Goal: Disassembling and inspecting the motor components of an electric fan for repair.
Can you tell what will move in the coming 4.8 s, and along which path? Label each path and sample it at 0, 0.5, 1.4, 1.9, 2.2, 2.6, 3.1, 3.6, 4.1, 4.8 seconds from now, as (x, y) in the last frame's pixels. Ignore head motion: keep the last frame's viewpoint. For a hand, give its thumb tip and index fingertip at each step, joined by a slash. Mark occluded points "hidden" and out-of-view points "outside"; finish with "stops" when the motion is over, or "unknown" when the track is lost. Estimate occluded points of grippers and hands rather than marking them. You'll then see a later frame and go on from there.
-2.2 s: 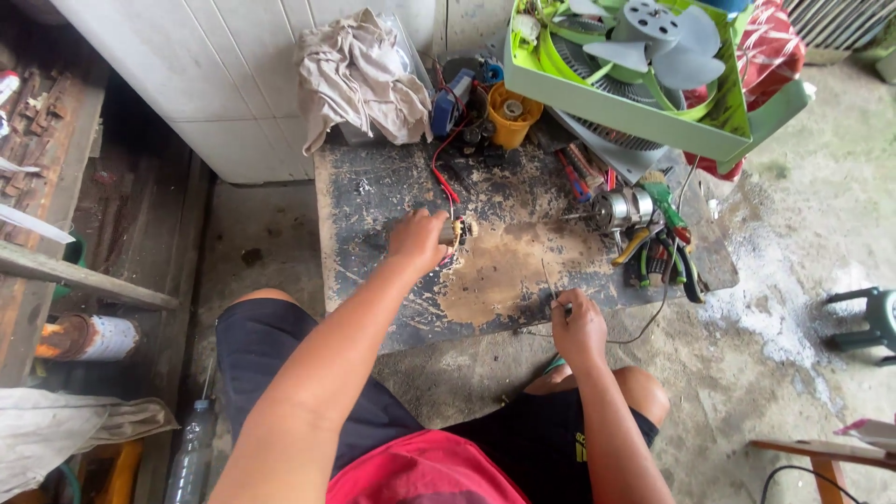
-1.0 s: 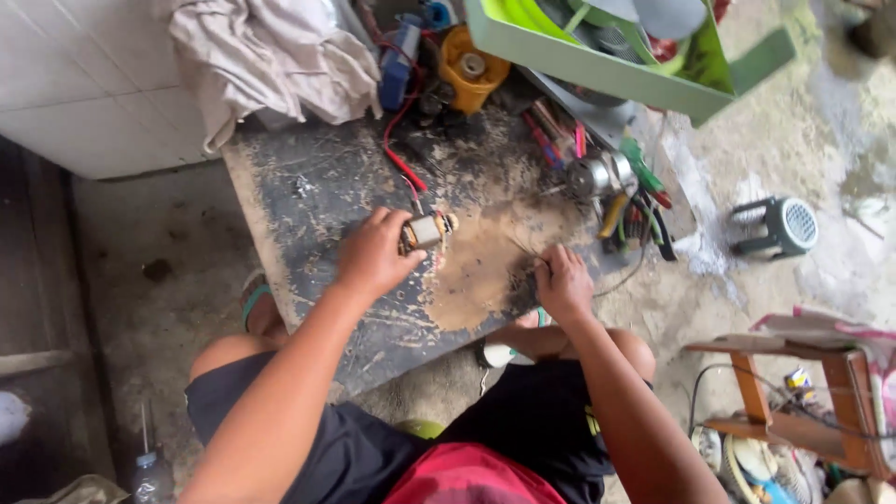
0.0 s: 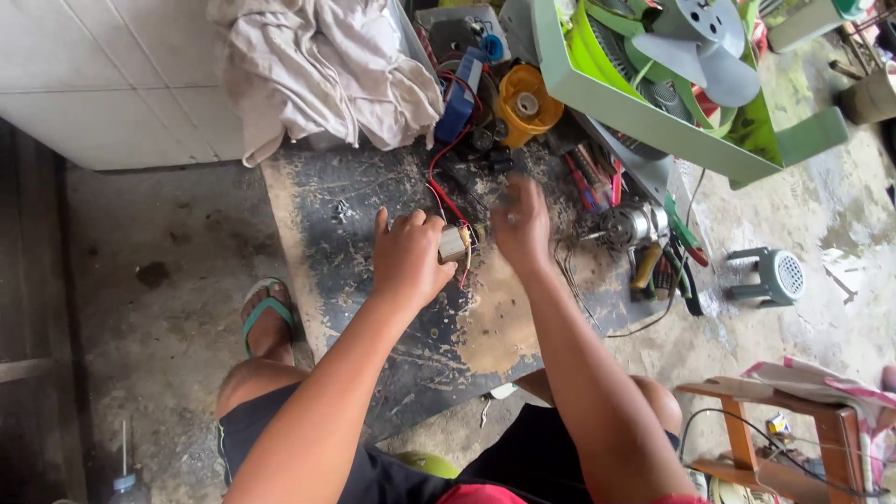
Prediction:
small electric motor with wire leads: (452, 244) (427, 214) (436, 222) (481, 255) (482, 256) (482, 258) (483, 261) (476, 258) stops
black cylindrical plastic housing: (479, 144) (485, 159) (469, 250) (487, 283) (485, 281) (479, 279) stops
left hand: (447, 268)/(437, 233) (434, 237)/(415, 206) (440, 247)/(427, 210) (474, 278)/(472, 237) (473, 282)/(471, 230) (476, 292)/(474, 219) (456, 295)/(463, 245) (480, 285)/(462, 233) (463, 229)/(447, 210) (456, 227)/(451, 228)
right hand: (495, 207)/(509, 179) (471, 174)/(509, 148) (451, 281)/(484, 255) (469, 289)/(517, 246) (477, 289)/(526, 243) (469, 288)/(518, 243) (481, 283)/(533, 241) (523, 242)/(503, 253) (515, 249)/(508, 245) (517, 262)/(513, 243)

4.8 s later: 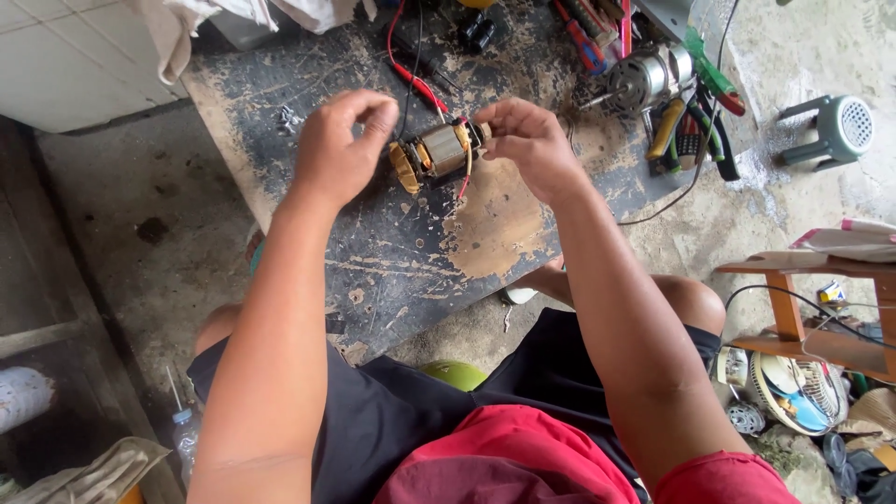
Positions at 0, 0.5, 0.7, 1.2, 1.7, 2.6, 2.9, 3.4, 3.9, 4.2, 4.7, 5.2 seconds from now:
small electric motor with wire leads: (441, 150) (440, 149) (443, 149) (441, 147) (443, 146) (474, 131) (468, 134) (457, 137) (455, 126) (454, 131) stops
black cylindrical plastic housing: (448, 175) (448, 175) (448, 175) (448, 175) (448, 175) (436, 155) (439, 163) (438, 165) (452, 159) stops
black multimeter probe: hidden hidden hidden hidden (333, 124) (352, 116) stops
left hand: (397, 109)/(397, 114) (407, 88)/(418, 99) (428, 97)/(399, 156) (400, 74)/(392, 58) (456, 136)/(431, 127) (479, 168)/(441, 136) (454, 179)/(418, 117) (443, 178)/(428, 107) (439, 154)/(418, 120) (424, 138)/(409, 115) (426, 147)/(417, 136) (425, 154)/(413, 133)
right hand: (491, 146)/(480, 122) (482, 125)/(474, 110) (480, 142)/(478, 119) (480, 139)/(476, 118) (477, 128)/(477, 125) (468, 155)/(495, 111) (467, 159)/(483, 109) (459, 157)/(468, 116) (465, 128)/(486, 80) (466, 122)/(481, 91) (464, 130)/(478, 98) (487, 125)/(487, 93)

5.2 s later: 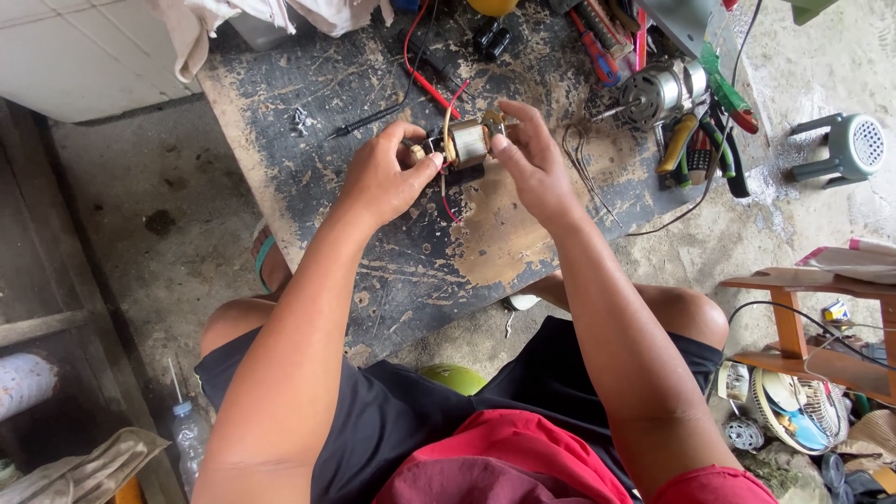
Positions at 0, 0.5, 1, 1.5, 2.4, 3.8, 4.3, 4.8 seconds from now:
black cylindrical plastic housing: (463, 172) (463, 172) (463, 172) (463, 172) (442, 184) stops
left hand: (438, 163)/(426, 142) (442, 174)/(434, 142) (439, 172)/(427, 145) (437, 181)/(432, 150) (451, 202)/(419, 87) (443, 188)/(402, 83) (437, 192)/(402, 90) (438, 194)/(415, 98)
right hand: (500, 137)/(502, 105) (497, 154)/(504, 118) (503, 136)/(505, 123) (504, 132)/(500, 125) (503, 139)/(512, 110) (497, 138)/(514, 95) (468, 169)/(465, 119) (468, 176)/(461, 126)

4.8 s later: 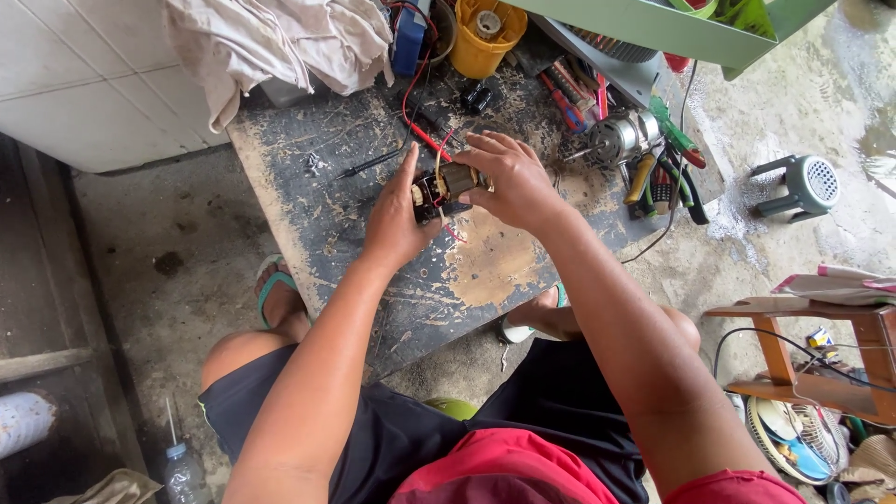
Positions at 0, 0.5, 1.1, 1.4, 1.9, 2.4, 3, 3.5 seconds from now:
small electric motor with wire leads: (454, 183) (452, 179) (505, 201) (543, 270) (560, 271) (563, 275) (573, 279) (576, 286)
black cylindrical plastic housing: (438, 207) (437, 202) (441, 193) stops
left hand: (433, 220)/(412, 139) (430, 219)/(419, 140) (436, 225)/(414, 143) (439, 223)/(420, 150) (440, 218)/(422, 158) (496, 261)/(512, 237) (575, 341)/(585, 300) (564, 332)/(545, 305)
right hand: (459, 203)/(452, 161) (463, 202)/(452, 160) (504, 231)/(507, 184) (537, 296)/(553, 259) (546, 284)/(572, 283) (549, 295)/(579, 269) (558, 302)/(584, 275) (588, 304)/(582, 281)

